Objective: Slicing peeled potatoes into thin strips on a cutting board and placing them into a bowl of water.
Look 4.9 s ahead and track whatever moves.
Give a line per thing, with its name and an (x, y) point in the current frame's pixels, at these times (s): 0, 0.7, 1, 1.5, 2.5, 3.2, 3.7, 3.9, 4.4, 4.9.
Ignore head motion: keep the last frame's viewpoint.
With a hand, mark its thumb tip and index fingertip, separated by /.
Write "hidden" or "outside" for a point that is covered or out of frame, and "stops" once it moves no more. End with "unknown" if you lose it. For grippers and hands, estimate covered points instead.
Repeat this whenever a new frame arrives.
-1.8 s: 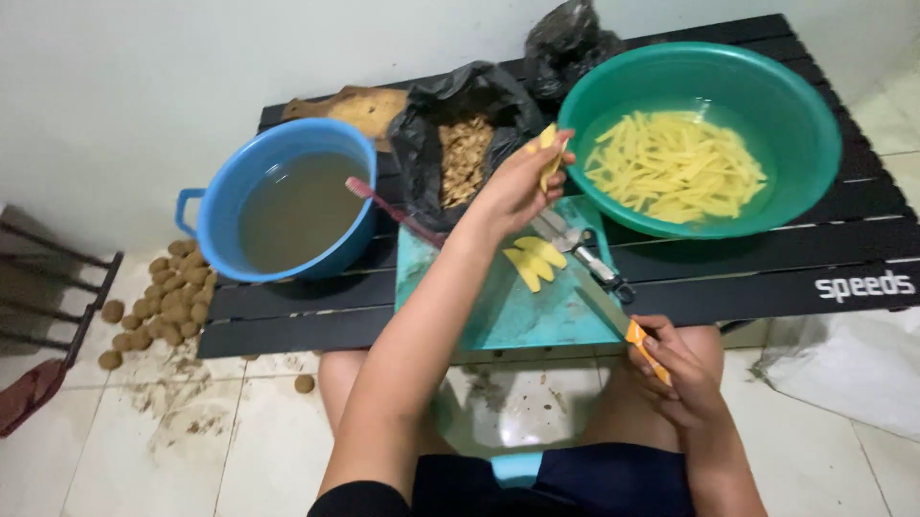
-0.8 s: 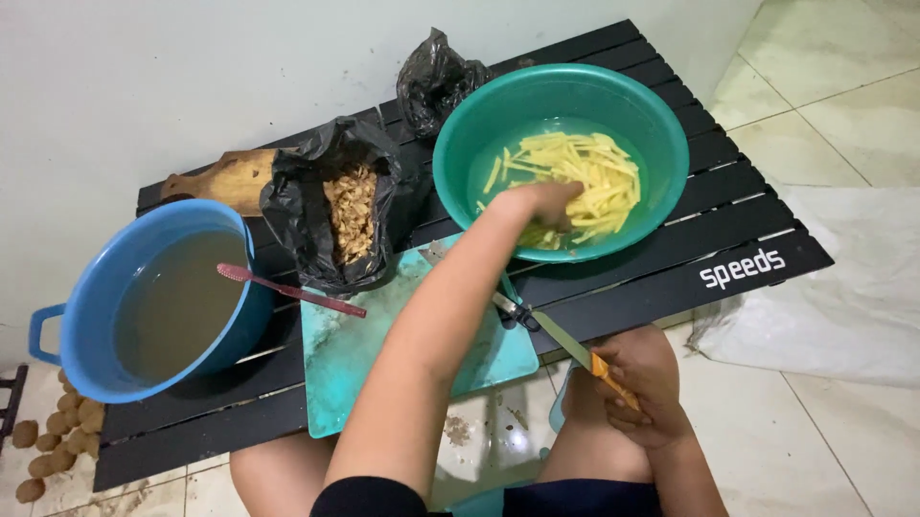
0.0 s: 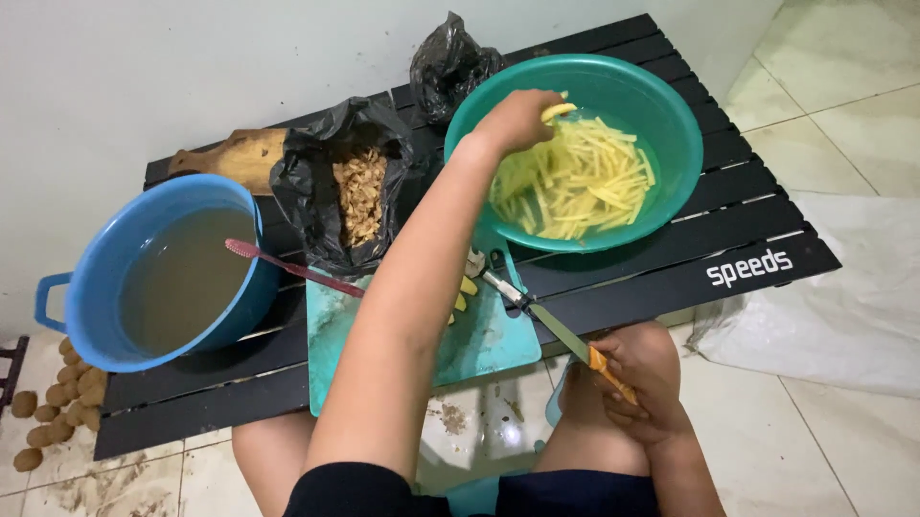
orange-handled knife: (584, 353) (582, 353) (577, 349) (565, 346) (427, 385) (416, 397) (414, 393) (408, 386) (412, 383) (417, 384)
peeled potato slice: (457, 302) (457, 302) (457, 302) (451, 296) (406, 345) (417, 340) stops
left hand: (549, 128)/(566, 107) (522, 164)/(529, 130) (475, 185)/(475, 166) (439, 314)/(426, 279) (398, 361)/(395, 347) (394, 364)/(390, 364) (389, 363)/(384, 369) (387, 360)/(386, 363) stops
right hand: (611, 357)/(592, 350) (610, 362)/(594, 350) (604, 358)/(585, 345) (593, 357)/(570, 337) (431, 417)/(431, 385) (425, 424)/(422, 404) (422, 413)/(419, 399) (414, 407)/(410, 391) (419, 406)/(415, 387) (423, 405)/(423, 388)

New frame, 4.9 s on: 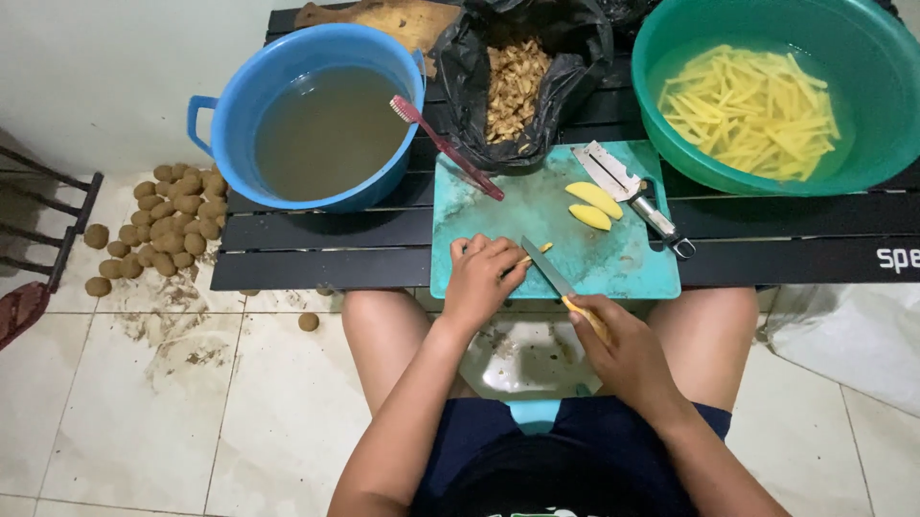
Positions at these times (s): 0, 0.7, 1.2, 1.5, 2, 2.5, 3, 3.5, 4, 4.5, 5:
orange-handled knife: (565, 292) (557, 280) (565, 284) (583, 270) (563, 292) (561, 293) (561, 292) stops
right hand: (571, 311)/(568, 297) (563, 305)/(560, 289) (571, 306)/(568, 291) (588, 292)/(586, 275) (574, 313)/(565, 300) (568, 314)/(562, 301) (569, 311)/(562, 299) (571, 312)/(563, 303) (569, 309)/(563, 300) (565, 310)/(562, 296) (562, 311)/(560, 296)

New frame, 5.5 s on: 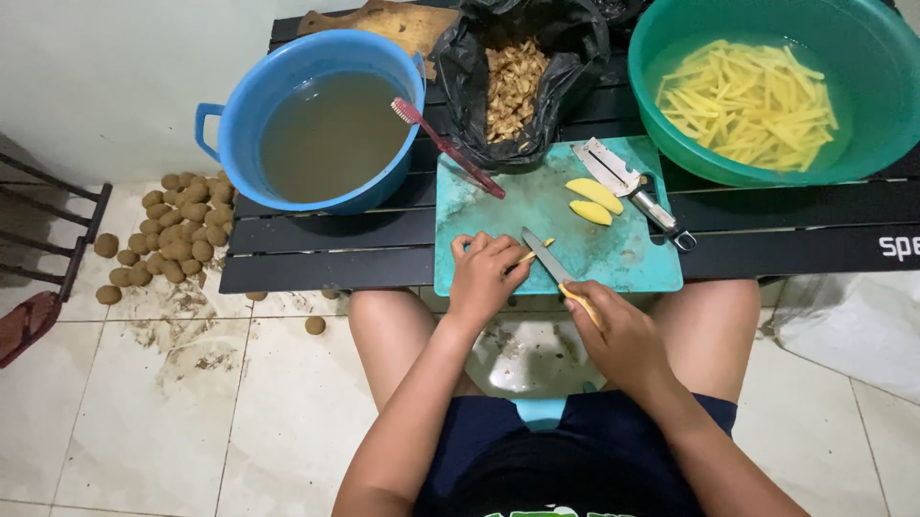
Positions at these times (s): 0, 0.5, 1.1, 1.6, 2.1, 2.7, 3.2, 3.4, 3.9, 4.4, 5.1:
orange-handled knife: (563, 281) (566, 283) (566, 280) (567, 278) (588, 275) (568, 289) (566, 281) (567, 275) (580, 283) (573, 294) (593, 291)
right hand: (566, 305)/(565, 291) (569, 304)/(567, 289) (571, 302)/(568, 287) (570, 302)/(568, 286) (595, 298)/(590, 279) (574, 314)/(570, 298) (575, 300)/(566, 286) (572, 298)/(569, 282) (584, 301)/(579, 286) (577, 315)/(572, 299) (599, 308)/(594, 294)

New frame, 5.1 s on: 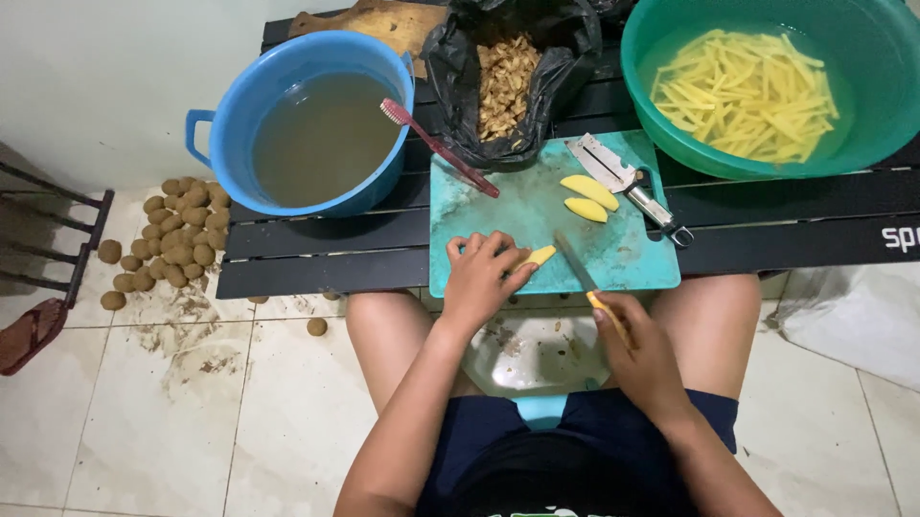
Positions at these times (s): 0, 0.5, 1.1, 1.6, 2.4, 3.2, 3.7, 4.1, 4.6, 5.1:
orange-handled knife: (591, 290) (581, 294) (581, 291) (605, 279) (600, 294) (570, 294) (559, 297) (555, 293) (580, 294) (603, 304)
peeled potato slice: (535, 258) (532, 259) (535, 258) (536, 257) (524, 253) stops
right hand: (597, 307)/(592, 292) (586, 312)/(582, 299) (587, 308)/(581, 298) (628, 306)/(617, 291) (613, 322)/(606, 301) (589, 319)/(576, 299) (568, 327)/(560, 304) (562, 317)/(553, 304) (581, 317)/(576, 303) (600, 330)/(600, 311)

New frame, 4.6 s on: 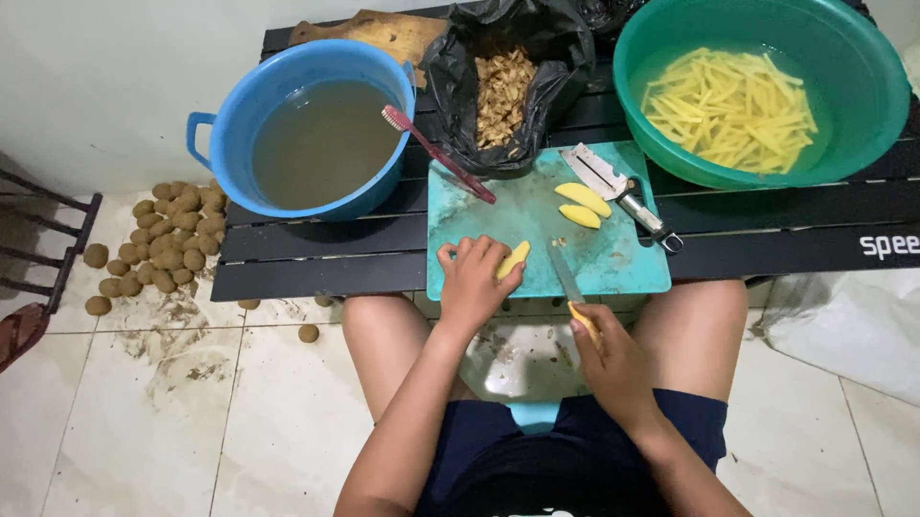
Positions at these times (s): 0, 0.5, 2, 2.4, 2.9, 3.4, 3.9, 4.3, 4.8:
orange-handled knife: (575, 299) (598, 309) (587, 296) (584, 294) (605, 250) (535, 168) (562, 202) (557, 189) (560, 235)
left hand: (520, 266)/(506, 259) (522, 268)/(506, 260) (559, 248)/(553, 246) (542, 242)/(545, 237) (501, 229)/(511, 227) stops
right hand: (577, 321)/(571, 308) (595, 334)/(594, 316) (583, 325)/(583, 306) (583, 323)/(582, 302) (598, 278)/(603, 252) (554, 180)/(556, 170) (577, 212)/(580, 203) (555, 220)/(564, 192) (562, 269)/(562, 240)

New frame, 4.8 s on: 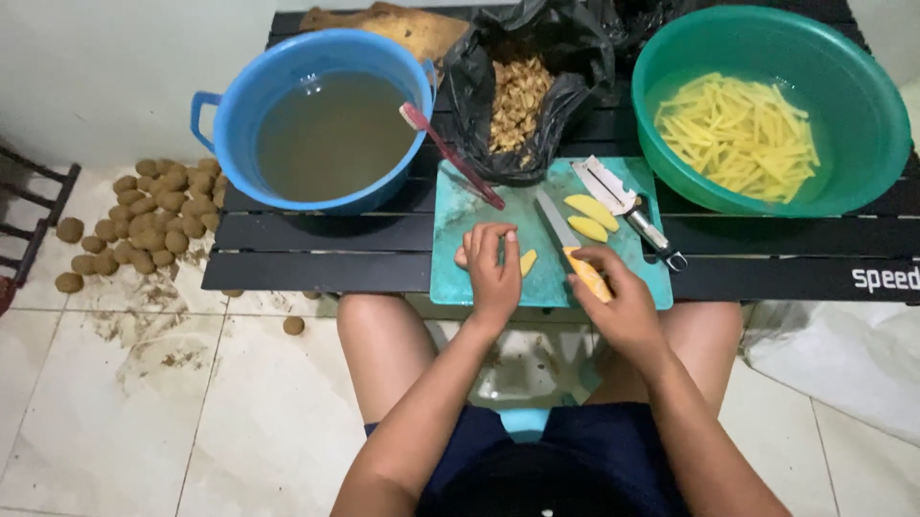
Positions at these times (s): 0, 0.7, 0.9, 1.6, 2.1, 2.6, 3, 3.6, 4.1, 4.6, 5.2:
orange-handled knife: (571, 246) (578, 292) (587, 305) (555, 257) (546, 257) (547, 248) (546, 255) (572, 297) (583, 309) (583, 282) (547, 260)
left hand: (509, 233)/(516, 234) (505, 275)/(508, 260) (508, 252)/(508, 231) (520, 259)/(514, 243) stops
right hand: (571, 280)/(572, 250) (590, 318)/(587, 295) (602, 333)/(595, 310) (563, 276)/(552, 254) (551, 276)/(540, 259) (552, 262)/(543, 249) (553, 278)/(545, 264) (589, 324)/(575, 312) (598, 339)/(584, 318) (592, 306)/(587, 284) (557, 282)/(545, 262)

